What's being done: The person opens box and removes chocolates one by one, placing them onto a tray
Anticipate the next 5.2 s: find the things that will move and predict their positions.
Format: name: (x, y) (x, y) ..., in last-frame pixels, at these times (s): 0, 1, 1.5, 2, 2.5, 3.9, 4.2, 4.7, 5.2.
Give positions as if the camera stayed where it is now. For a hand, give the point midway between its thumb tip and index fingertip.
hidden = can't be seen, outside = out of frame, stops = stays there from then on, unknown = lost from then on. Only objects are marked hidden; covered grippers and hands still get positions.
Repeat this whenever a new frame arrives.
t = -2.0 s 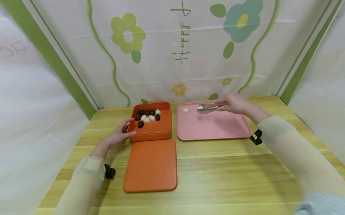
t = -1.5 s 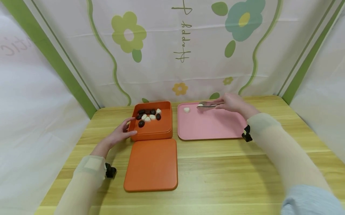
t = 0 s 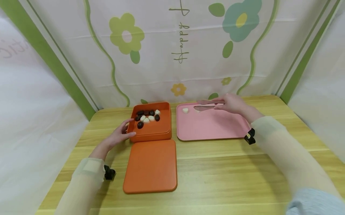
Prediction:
metal tongs: (209, 105) (184, 109) (168, 111) (155, 116) (150, 119) (147, 122) (148, 122) (150, 119) (157, 113)
dark round chocolate: (140, 125) (140, 125) (140, 125) (140, 125) (140, 125) (140, 124) (140, 123) (142, 120) (149, 114)
right hand: (214, 105) (187, 109) (170, 111) (157, 117) (150, 121) (148, 123) (148, 123) (151, 119) (160, 113)

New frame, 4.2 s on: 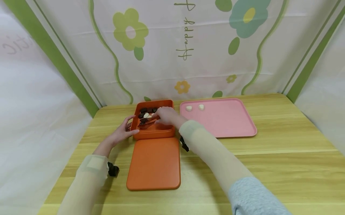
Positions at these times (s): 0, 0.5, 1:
metal tongs: (151, 120) (153, 117) (161, 111)
dark round chocolate: (143, 121) (146, 118) (153, 112)
right hand: (152, 121) (155, 117) (164, 111)

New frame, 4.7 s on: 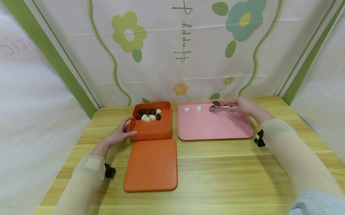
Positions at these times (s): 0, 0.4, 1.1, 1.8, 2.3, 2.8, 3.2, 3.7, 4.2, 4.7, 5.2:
metal tongs: (225, 106) (222, 104) (202, 108) (187, 109) (173, 111) (166, 113) (165, 113) (165, 114) (165, 114) (164, 116) (163, 116)
right hand: (228, 106) (227, 103) (207, 108) (190, 109) (176, 112) (169, 114) (167, 113) (166, 113) (166, 113) (165, 115) (165, 116)

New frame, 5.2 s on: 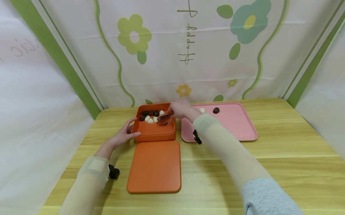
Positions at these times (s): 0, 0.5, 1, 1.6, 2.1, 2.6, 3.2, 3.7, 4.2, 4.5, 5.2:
metal tongs: (167, 118) (167, 117) (167, 117) (167, 117) (170, 115) (185, 114) (213, 112) (232, 111) (242, 106) (245, 107) (242, 108)
dark oval chocolate: (163, 119) (163, 119) (163, 118) (162, 118) (163, 116) (175, 115) (202, 112) (222, 109) (233, 105) stops
right hand: (169, 117) (169, 117) (169, 118) (169, 117) (173, 115) (188, 116) (218, 113) (238, 112) (248, 107) (250, 107) (247, 109)

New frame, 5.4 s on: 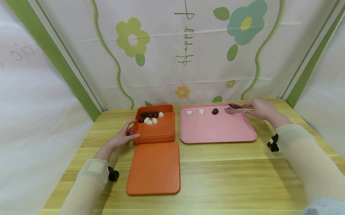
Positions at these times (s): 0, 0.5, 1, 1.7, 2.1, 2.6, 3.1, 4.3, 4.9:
metal tongs: (240, 108) (233, 103) (217, 106) (195, 109) (180, 111) (168, 114) (163, 118) (161, 122) (161, 119)
right hand: (245, 109) (239, 104) (222, 107) (198, 110) (183, 112) (171, 114) (165, 117) stops

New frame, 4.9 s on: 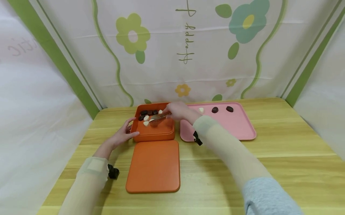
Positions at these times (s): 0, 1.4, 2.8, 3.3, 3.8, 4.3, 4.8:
metal tongs: (161, 118) (186, 110) (202, 118) (202, 116) (200, 113) (190, 110) (175, 110)
white heart chocolate: (152, 120) (172, 112) (191, 119) stops
right hand: (164, 117) (190, 111) (205, 118) (205, 117) (204, 113) (193, 111) (178, 111)

